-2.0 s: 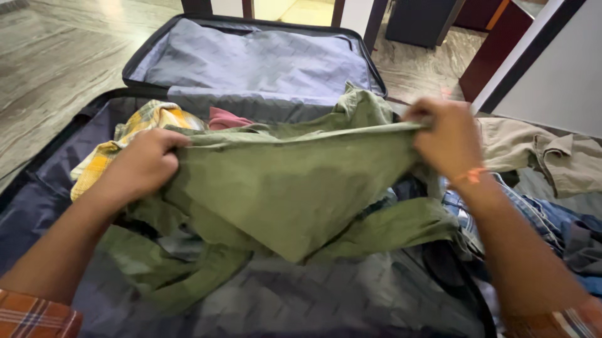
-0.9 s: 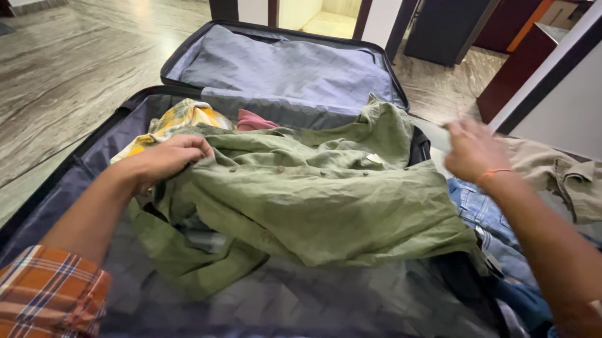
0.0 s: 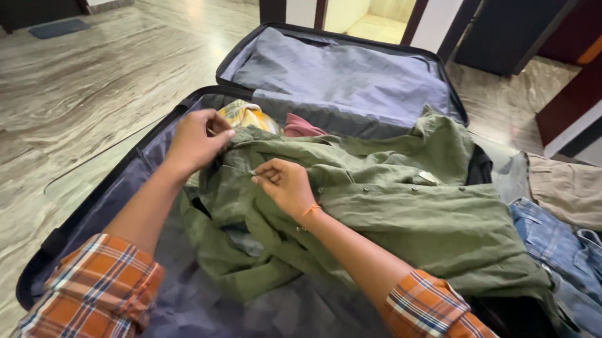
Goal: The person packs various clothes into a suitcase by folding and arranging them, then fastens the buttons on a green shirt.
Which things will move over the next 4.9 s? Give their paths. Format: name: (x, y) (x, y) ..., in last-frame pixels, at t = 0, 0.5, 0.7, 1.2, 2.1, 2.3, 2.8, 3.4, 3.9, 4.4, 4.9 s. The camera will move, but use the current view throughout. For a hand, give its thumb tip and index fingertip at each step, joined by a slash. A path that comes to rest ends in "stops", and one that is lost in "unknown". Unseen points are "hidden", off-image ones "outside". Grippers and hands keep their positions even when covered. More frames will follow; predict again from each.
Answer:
left hand: (234, 138)/(230, 132) (243, 150)/(232, 126) (251, 149)/(231, 127) (246, 134)/(243, 132) (267, 145)/(265, 126) (270, 146)/(270, 129) (273, 156)/(277, 140) (272, 164)/(280, 160) (275, 165)/(277, 162) (272, 170)/(276, 163) (277, 181)/(274, 165)
right hand: (254, 179)/(256, 173) (252, 185)/(254, 180) (251, 186)/(253, 182) (250, 196)/(253, 182) (268, 159)/(270, 150) (273, 156)/(276, 148) (276, 161)/(281, 156) (279, 169)/(280, 165) (278, 173)/(284, 171) (280, 173)/(284, 171) (279, 172)/(283, 166)

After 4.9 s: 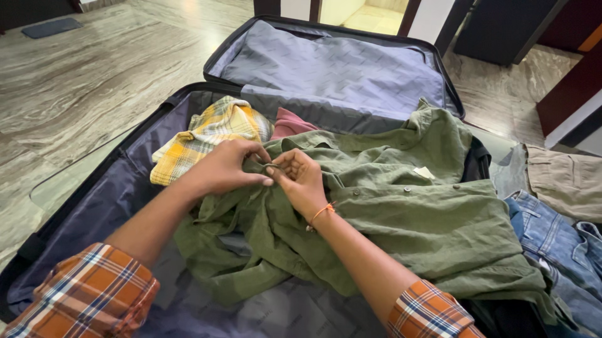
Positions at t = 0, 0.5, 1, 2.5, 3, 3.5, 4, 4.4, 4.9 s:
left hand: (268, 180)/(265, 163) (215, 188)/(217, 174) (270, 182)/(269, 149) (298, 179)/(303, 161) (305, 184)/(305, 175) (304, 185)/(303, 177) (303, 180)/(299, 171) (303, 183)/(299, 169) (307, 189)/(312, 171)
right hand: (270, 170)/(274, 164) (261, 186)/(270, 180) (281, 204)/(284, 193) (316, 196)/(313, 188) (311, 202)/(312, 199) (315, 193)/(314, 194) (316, 191)/(313, 188) (315, 190)/(313, 186) (315, 192)/(324, 170)

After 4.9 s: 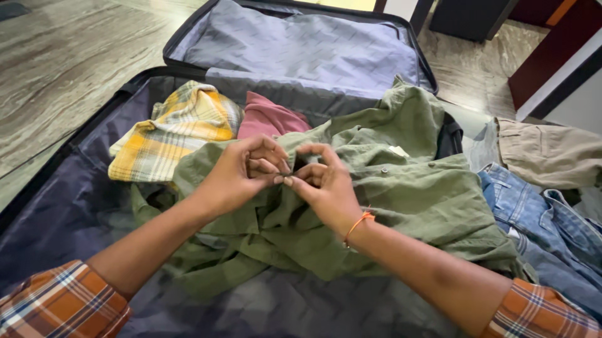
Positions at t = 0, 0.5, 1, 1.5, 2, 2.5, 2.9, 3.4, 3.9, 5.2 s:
left hand: (280, 178)/(283, 159) (285, 170)/(287, 163) (282, 176)/(287, 164) (288, 187)/(278, 168) (220, 200)/(222, 190) (277, 189)/(285, 165) (280, 180)/(285, 167) (279, 171)/(276, 166) (282, 170)/(283, 170) (288, 178)/(291, 170)
right hand: (290, 181)/(298, 158) (295, 177)/(297, 175) (295, 174)/(293, 171) (296, 177)/(290, 167) (292, 199)/(293, 189) (298, 194)/(305, 186) (294, 198)/(293, 189) (292, 197)/(291, 188) (295, 178)/(295, 166) (305, 174)/(306, 168)

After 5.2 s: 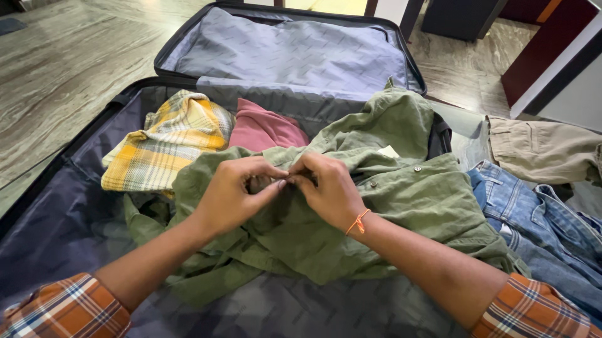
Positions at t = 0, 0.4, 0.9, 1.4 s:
olive green button-up shirt: (322, 190) (321, 189) (317, 191) (302, 195)
left hand: (278, 182)/(280, 174) (278, 181)/(284, 173) (261, 195)/(263, 178) (229, 220)/(208, 203)
right hand: (294, 178)/(294, 172) (296, 179)/(297, 173) (284, 190)/(289, 178) (294, 208)/(294, 202)

